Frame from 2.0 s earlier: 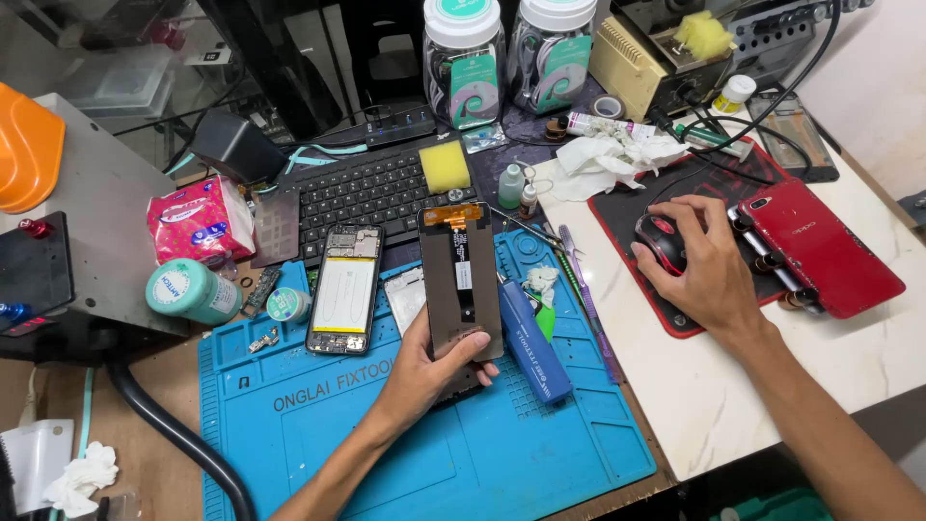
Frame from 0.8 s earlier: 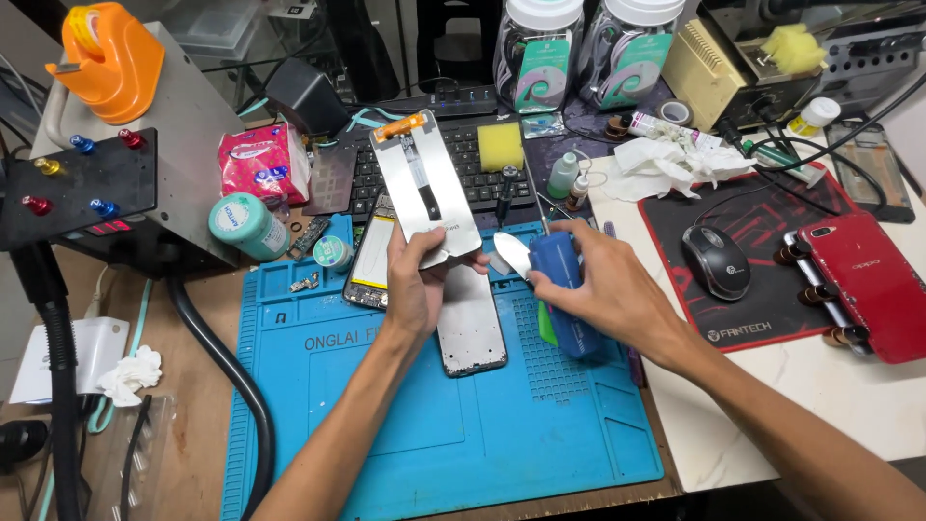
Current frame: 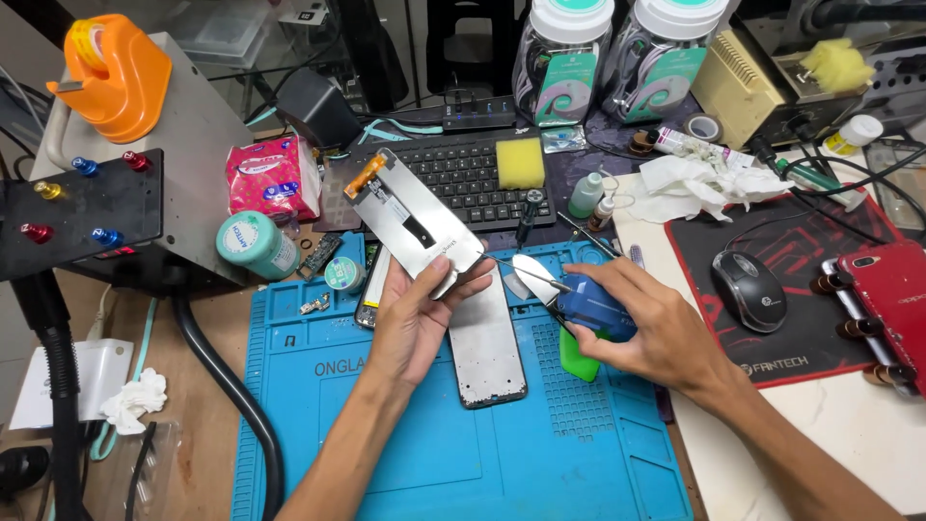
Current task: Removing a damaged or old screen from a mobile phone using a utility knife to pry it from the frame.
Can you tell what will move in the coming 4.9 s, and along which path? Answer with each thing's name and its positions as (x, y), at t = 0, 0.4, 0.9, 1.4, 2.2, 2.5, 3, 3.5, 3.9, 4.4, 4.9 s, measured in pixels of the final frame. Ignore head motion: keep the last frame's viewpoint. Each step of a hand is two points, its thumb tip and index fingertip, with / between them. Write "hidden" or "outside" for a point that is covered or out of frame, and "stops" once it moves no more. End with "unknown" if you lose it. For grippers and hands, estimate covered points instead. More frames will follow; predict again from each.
phone screen panel with orange flex cable: (414, 220) (415, 229) (417, 225) (417, 230) (410, 223) (399, 212) (407, 209) (406, 239) stops
blue rotary glue remover tool: (595, 307) (601, 302) (598, 304) (593, 306) (597, 303) (616, 288) (629, 282) (595, 305) (593, 309) stops
left hand: (446, 260)/(436, 230) (441, 257)/(433, 227) (446, 261)/(439, 232) (447, 262)/(440, 231) (445, 262)/(434, 231) (468, 269)/(433, 225) (460, 266)/(443, 231) (442, 265)/(428, 233) stops
right hand: (574, 328)/(567, 272) (573, 321)/(574, 269) (573, 325)/(573, 272) (571, 327)/(570, 272) (571, 323)/(573, 272) (584, 302)/(593, 248) (598, 293)/(612, 239) (570, 321)/(573, 269) (569, 326)/(568, 274) (570, 331)/(567, 278) (567, 335)/(566, 281)

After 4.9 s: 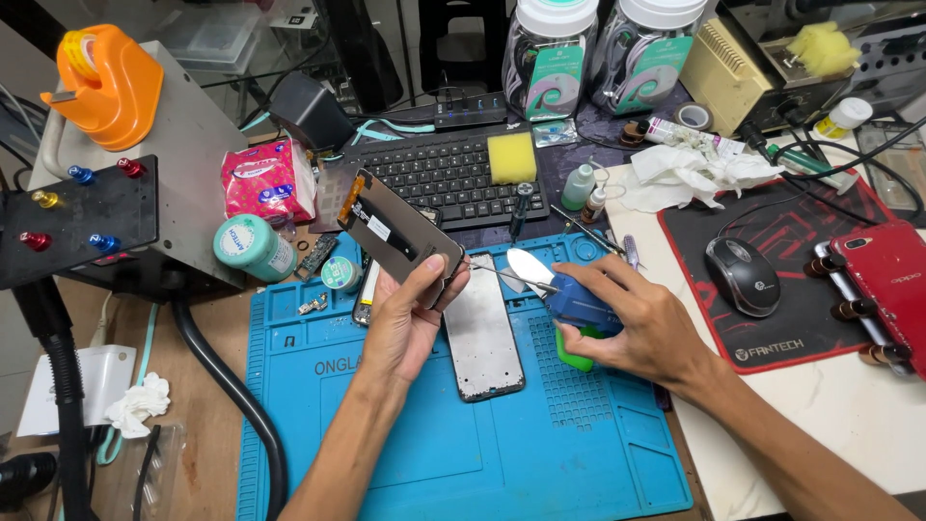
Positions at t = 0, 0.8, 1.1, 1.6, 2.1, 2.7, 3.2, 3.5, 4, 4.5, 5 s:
phone screen panel with orange flex cable: (399, 236) (378, 230) (376, 232) (406, 234) (452, 296) (507, 345) (430, 258) (432, 261) stops
blue rotary glue remover tool: (583, 304) (594, 295) (593, 294) (584, 314) (580, 353) (606, 329) (609, 324) (573, 345) (565, 359) stops
left hand: (440, 262)/(421, 227) (445, 264)/(425, 226) (440, 257)/(428, 226) (448, 264)/(464, 221) (518, 321)/(526, 306) (502, 308)/(520, 282) (415, 268)/(423, 250) (413, 270)/(426, 253) (434, 281)/(440, 261) (432, 293)/(439, 262) (432, 279)/(437, 256)
right hand: (560, 325)/(557, 272) (566, 310)/(567, 258) (566, 316)/(566, 260) (572, 332)/(547, 282) (581, 358)/(529, 307) (603, 323)/(549, 277) (603, 321)/(562, 267) (544, 372)/(529, 305) (536, 390)/(519, 328) (531, 396)/(517, 334) (535, 395)/(521, 327)

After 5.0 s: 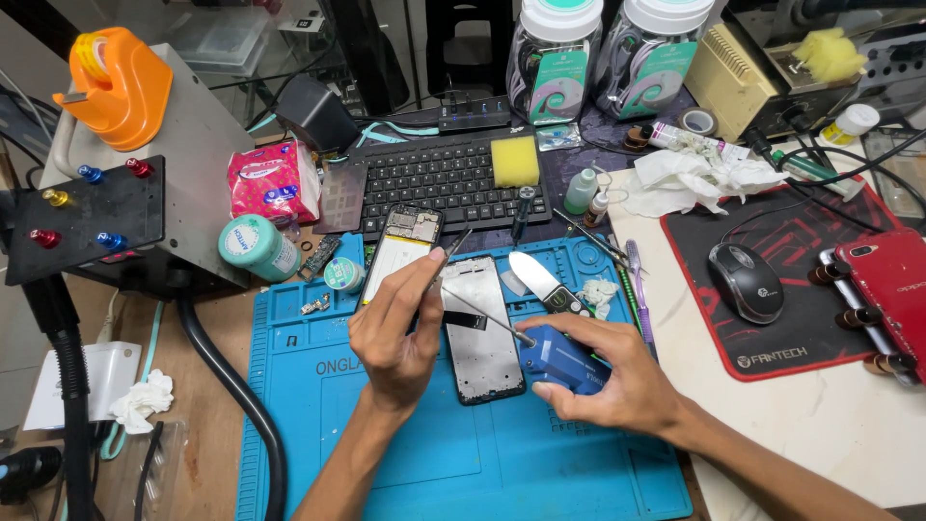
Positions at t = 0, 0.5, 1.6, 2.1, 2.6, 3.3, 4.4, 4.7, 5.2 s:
phone screen panel with orange flex cable: (441, 266) (424, 331) (436, 335) (448, 351) (432, 376) (417, 389) (431, 369) (447, 371) (457, 350)
blue rotary glue remover tool: (566, 362) (577, 334) (574, 331) (594, 305) (597, 313) (593, 324) (598, 335) (579, 374) (579, 351)
left hand: (436, 281)/(440, 258) (425, 279)/(433, 262) (441, 287)/(452, 273) (462, 290)/(471, 292) (469, 317)/(472, 338) (470, 334)/(479, 346) (455, 296)/(458, 307) (482, 313)/(480, 310) (474, 289)/(466, 280)
right hand: (536, 398)/(523, 330) (546, 355)/(539, 296) (542, 353)/(538, 293) (564, 330)/(561, 272) (580, 335)/(564, 284) (578, 345)/(557, 297) (575, 362)/(550, 306) (572, 402)/(524, 351) (569, 378)/(528, 318)

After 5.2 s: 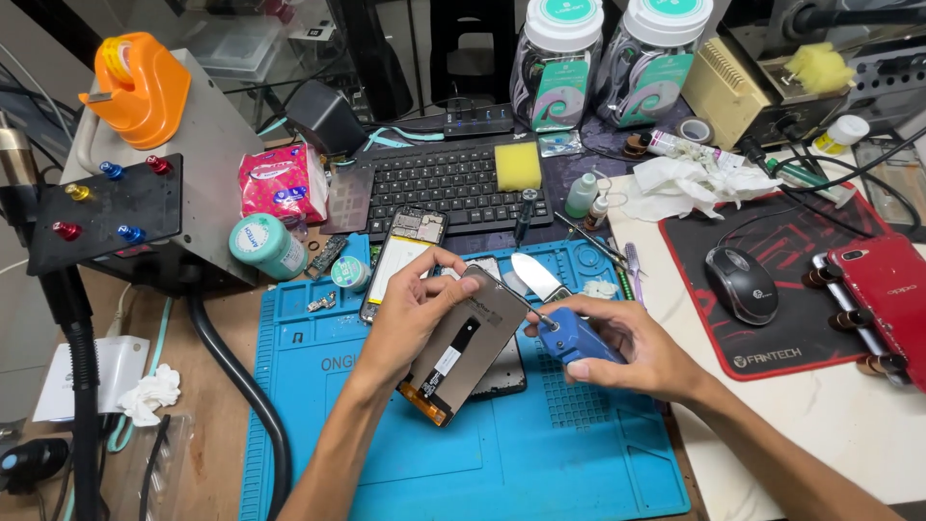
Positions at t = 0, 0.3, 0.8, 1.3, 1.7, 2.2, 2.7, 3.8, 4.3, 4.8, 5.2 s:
phone screen panel with orange flex cable: (463, 343) (470, 322) (420, 327) (432, 334) (437, 336) (438, 341) (438, 342) (433, 328) stops
blue rotary glue remover tool: (582, 343) (588, 340) (606, 302) (598, 305) (601, 307) (599, 311) (597, 309) (592, 324) (591, 331) stops
left hand: (480, 283)/(472, 276) (471, 268)/(465, 256) (356, 237)/(466, 250) (446, 266)/(475, 259) (461, 272)/(465, 284) (465, 277)/(465, 292) (460, 276)/(459, 286) (446, 259)/(444, 264) (441, 259)/(439, 263) stops
right hand: (571, 368)/(532, 312) (570, 368)/(540, 310) (581, 324)/(573, 271) (577, 324)/(569, 273) (578, 325)/(568, 274) (579, 331)/(569, 280) (575, 330)/(566, 281) (567, 347)/(557, 296) (572, 353)/(557, 303) stops

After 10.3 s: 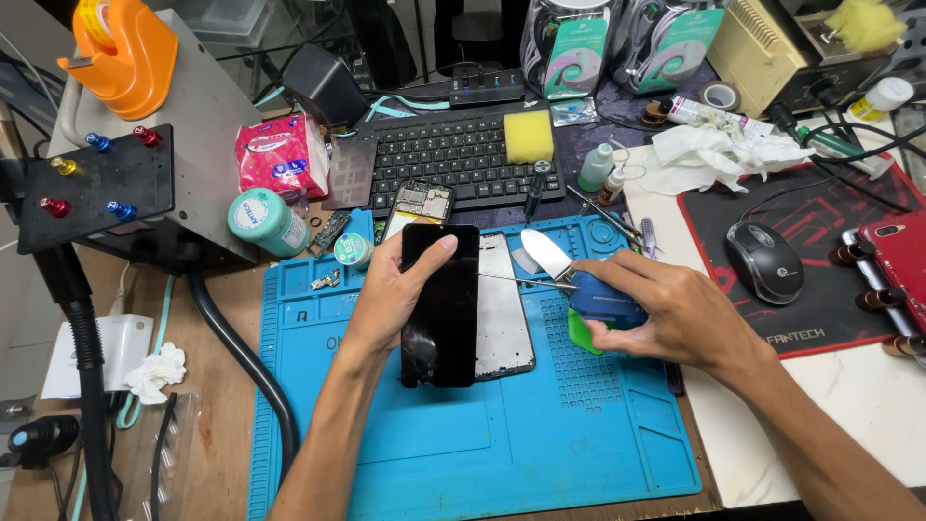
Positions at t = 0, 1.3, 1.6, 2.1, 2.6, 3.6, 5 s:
phone screen panel with orange flex cable: (440, 305) (433, 310) (417, 315) (426, 316) (441, 307) (456, 312) (450, 317)
blue rotary glue remover tool: (609, 300) (614, 291) (616, 291) (614, 293) (615, 291) (626, 280) (612, 302)
left hand: (455, 239)/(452, 242) (410, 229)/(455, 223) (396, 256)/(469, 234) (394, 224)/(478, 238) (431, 247)/(482, 205) (468, 249)/(470, 236) (468, 249)/(448, 260)
right hand: (586, 323)/(577, 272) (590, 312)/(577, 256) (591, 311)/(579, 256) (590, 313)/(576, 258) (587, 315)/(577, 256) (596, 298)/(593, 246) (588, 322)/(576, 273)

